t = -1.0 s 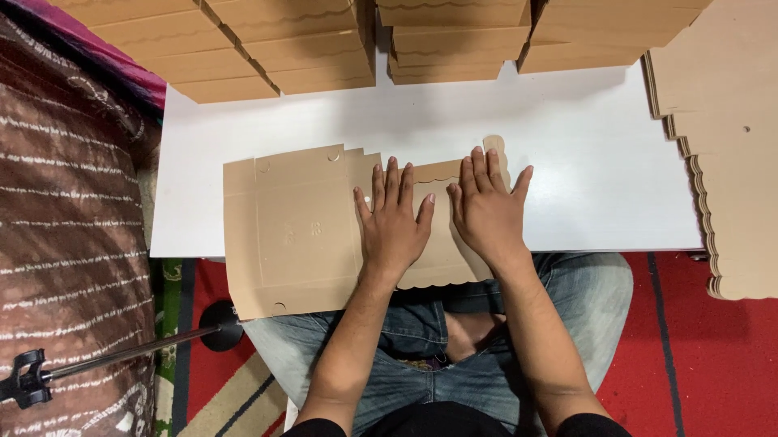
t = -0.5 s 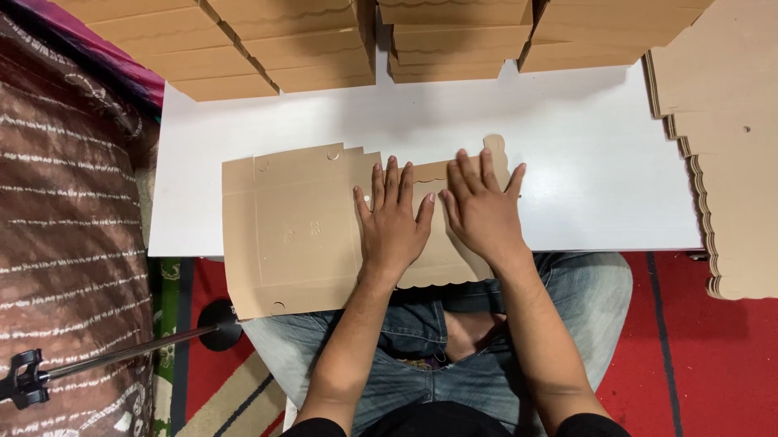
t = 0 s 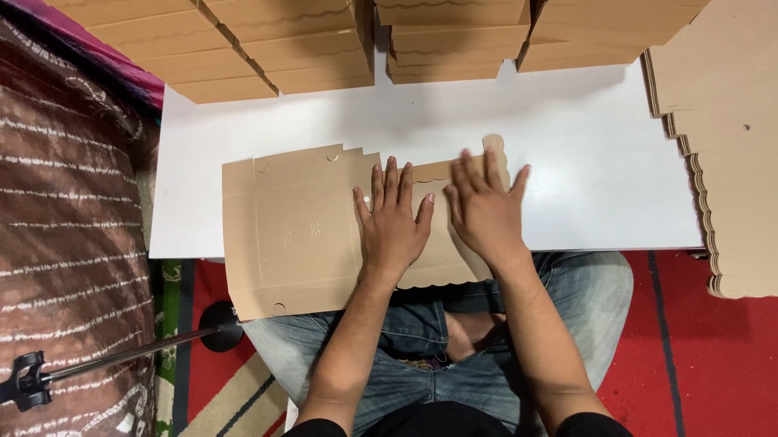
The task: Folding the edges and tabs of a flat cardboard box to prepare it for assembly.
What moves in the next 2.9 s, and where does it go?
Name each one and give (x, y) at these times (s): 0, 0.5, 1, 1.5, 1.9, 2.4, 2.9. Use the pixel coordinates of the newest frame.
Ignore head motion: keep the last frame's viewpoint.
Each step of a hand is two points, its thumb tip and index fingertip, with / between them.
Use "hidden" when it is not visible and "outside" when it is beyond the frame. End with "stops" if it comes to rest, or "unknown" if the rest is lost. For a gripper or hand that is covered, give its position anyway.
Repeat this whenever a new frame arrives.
right hand: (448, 187)/(456, 162) (446, 187)/(456, 161) (442, 189)/(448, 165) (448, 185)/(459, 161) (449, 186)/(459, 161) (440, 193)/(439, 170) (445, 189)/(447, 165)

